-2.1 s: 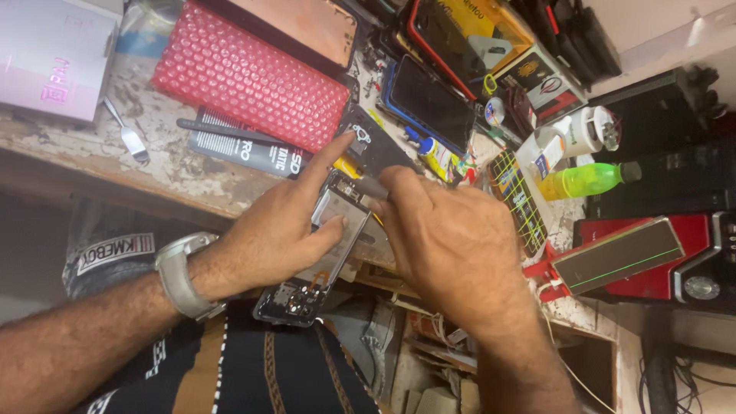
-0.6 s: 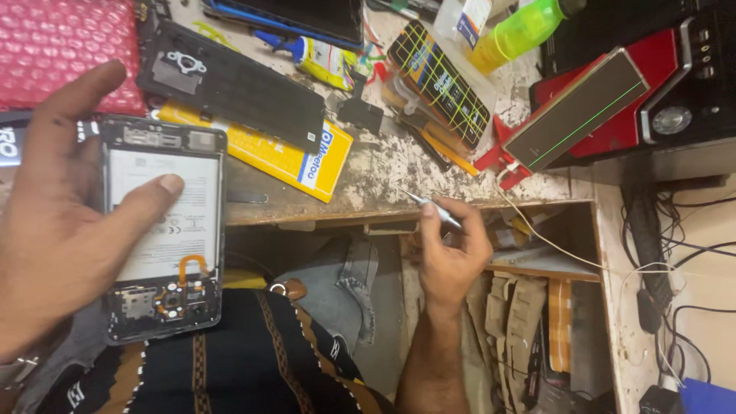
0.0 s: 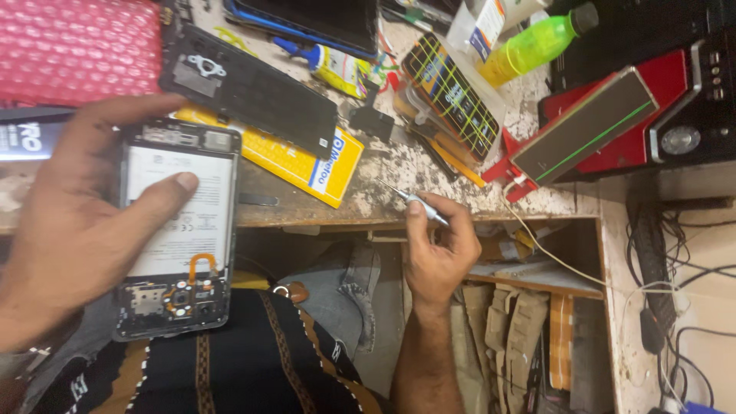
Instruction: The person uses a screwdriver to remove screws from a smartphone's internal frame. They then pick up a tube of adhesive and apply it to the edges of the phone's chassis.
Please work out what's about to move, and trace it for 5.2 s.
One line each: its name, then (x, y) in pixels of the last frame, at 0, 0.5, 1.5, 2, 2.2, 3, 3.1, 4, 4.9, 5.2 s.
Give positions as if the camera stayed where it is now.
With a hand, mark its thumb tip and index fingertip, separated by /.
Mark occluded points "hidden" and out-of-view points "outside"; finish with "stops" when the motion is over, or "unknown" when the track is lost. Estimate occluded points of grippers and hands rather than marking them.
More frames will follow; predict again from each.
opened smartphone with exposed battery: (178, 228) (175, 246) (184, 240) (189, 238) (191, 238) (177, 249) (177, 249) (182, 246) (182, 240) (188, 237)
small silver screwdriver: (422, 206) (304, 195) (287, 199) (279, 178) (273, 175) (252, 182) (253, 188) (247, 194) (259, 171) (250, 169)
left hand: (191, 185)/(177, 109) (206, 193)/(221, 169) (210, 188)/(225, 177) (208, 197)/(185, 93) (210, 198)/(195, 104) (202, 191)/(201, 132) (203, 191)/(212, 154) (203, 177)/(219, 167) (201, 198)/(189, 101) (205, 204)/(196, 111)
right hand: (417, 204)/(425, 195) (316, 198)/(324, 181) (295, 199)/(302, 185) (291, 183)/(297, 168) (285, 181)/(290, 166) (275, 186)/(268, 170) (276, 196)/(273, 179) (272, 208)/(264, 197) (288, 189)/(272, 180) (281, 188)/(264, 171)

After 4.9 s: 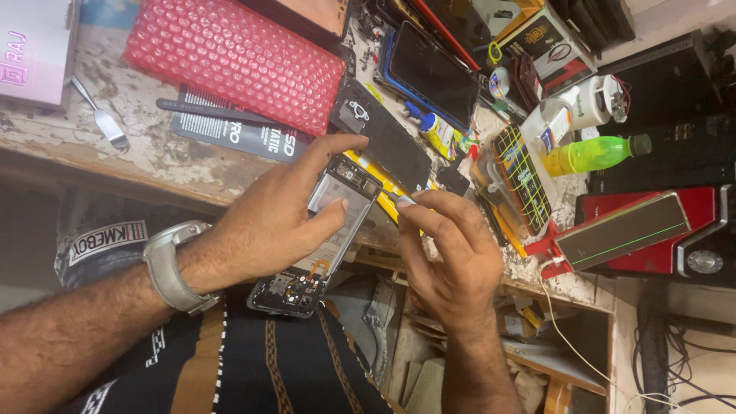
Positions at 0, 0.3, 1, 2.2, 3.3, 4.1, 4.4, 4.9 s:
opened smartphone with exposed battery: (319, 236) (319, 235) (322, 237) (324, 237) (330, 218) (338, 216) (334, 255) (332, 249)
small silver screwdriver: (405, 200) (402, 197) (412, 192) hidden (485, 237) stops
left hand: (345, 207)/(361, 132) (342, 212)/(359, 139) (340, 212)/(353, 142) (346, 204)/(359, 134) (335, 183)/(323, 100) (314, 204)/(284, 157) (303, 262)/(323, 211) (302, 256)/(317, 226)
right hand: (405, 218)/(409, 210) (403, 216)/(407, 201) (416, 205)/(425, 185) (405, 215)/(399, 191) (477, 234)/(488, 235) (374, 255)/(395, 221) (376, 257)/(389, 217) (406, 244)/(415, 193)

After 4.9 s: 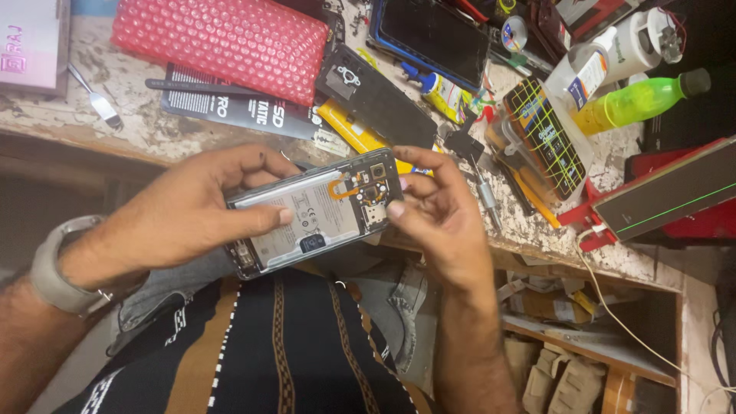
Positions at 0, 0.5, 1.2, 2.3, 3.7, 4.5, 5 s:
opened smartphone with exposed battery: (314, 213) (301, 223) (302, 226) (264, 103) (300, 150) (299, 173) (266, 129)
dark green phone back cover: (377, 101) (377, 101) (377, 101) (374, 134) (359, 195) (365, 202) (458, 186)
left hand: (282, 220)/(299, 192) (298, 231)/(322, 197) (297, 236)/(317, 197) (276, 130)/(288, 111) (313, 169)/(323, 174) (316, 183)/(326, 187) (267, 150)/(283, 140)
right hand: (391, 204)/(400, 150) (365, 200)/(378, 148) (358, 193)/(369, 144) (420, 159)/(411, 145) (389, 182)/(382, 171) (391, 187)/(380, 172) (448, 208)/(445, 206)

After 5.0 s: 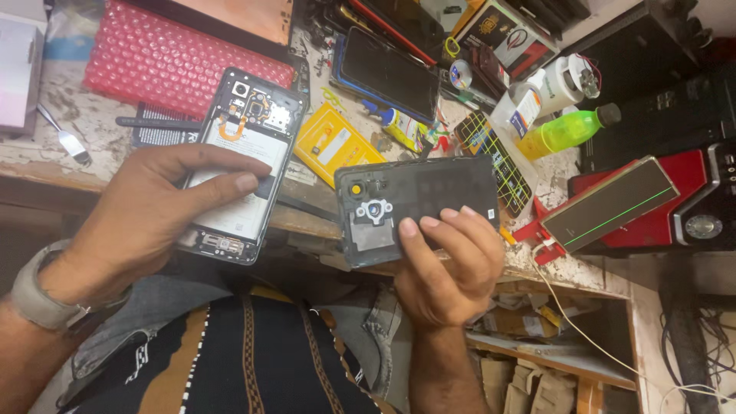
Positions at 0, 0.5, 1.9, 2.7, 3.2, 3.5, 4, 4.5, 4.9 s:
opened smartphone with exposed battery: (241, 164) (236, 163) (212, 148) (214, 148) (209, 145) (211, 145) (221, 144) stops
dark green phone back cover: (419, 209) (403, 205) (353, 146) stops
yellow adhesive tube with blue cap: (404, 128) (404, 128) (404, 128) (396, 104) (449, 73) (406, 84) (307, 174) (302, 176) (302, 171)
left hand: (243, 183)/(258, 174) (239, 182)/(254, 173) (219, 177)/(207, 120) (221, 170)/(202, 94) (222, 169)/(226, 143) (226, 169)/(230, 142) (240, 190)/(246, 161) (239, 189)/(245, 165) (240, 188)/(244, 170)
right hand: (410, 228)/(405, 226) (397, 220)/(390, 218) (417, 198)/(424, 180) (397, 119)/(401, 95) (468, 83)/(456, 70) (406, 98)/(418, 66) (324, 184)/(334, 146) (319, 185)/(345, 140) (329, 179)/(337, 163)

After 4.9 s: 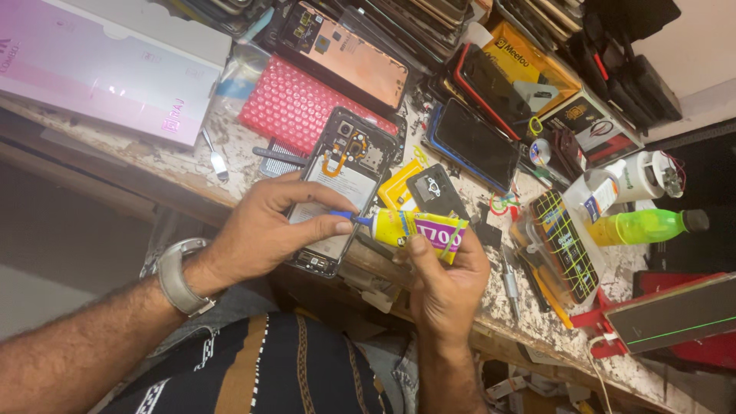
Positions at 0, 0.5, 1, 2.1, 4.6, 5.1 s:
small silver screwdriver: (509, 284) (509, 284) (509, 284) (509, 284) (551, 322) (535, 322)
yellow adhesive tube with blue cap: (409, 230) (401, 228) (396, 232) (393, 229) hidden hidden
right hand: (419, 235)/(428, 222) (411, 235)/(408, 227) (412, 179)/(420, 148) (434, 218)/(433, 188) (551, 327)/(559, 321) (533, 324)/(539, 319)

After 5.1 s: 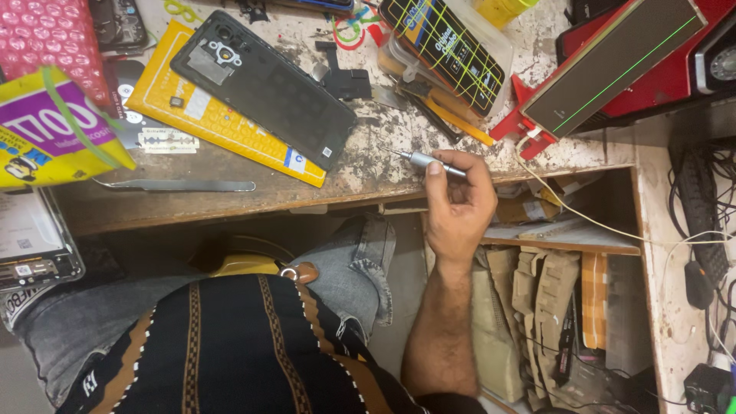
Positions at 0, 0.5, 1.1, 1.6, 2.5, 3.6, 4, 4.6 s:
opened smartphone with exposed battery: hidden outside outside (16, 157) (24, 152) (16, 149) (22, 156) (14, 150)
small silver screwdriver: (430, 162) (405, 155) outside outside outside outside hidden outside
yellow adhesive tube with blue cap: hidden (70, 151) (116, 178) (128, 175) (133, 171) (124, 170) (132, 176) (123, 168)
right hand: (434, 163)/(440, 155) (427, 158)/(436, 147) (205, 97)/(198, 77) (196, 102)/(181, 80) (198, 89)/(183, 64) (91, 84)/(56, 41) outside (73, 66)/(134, 53)

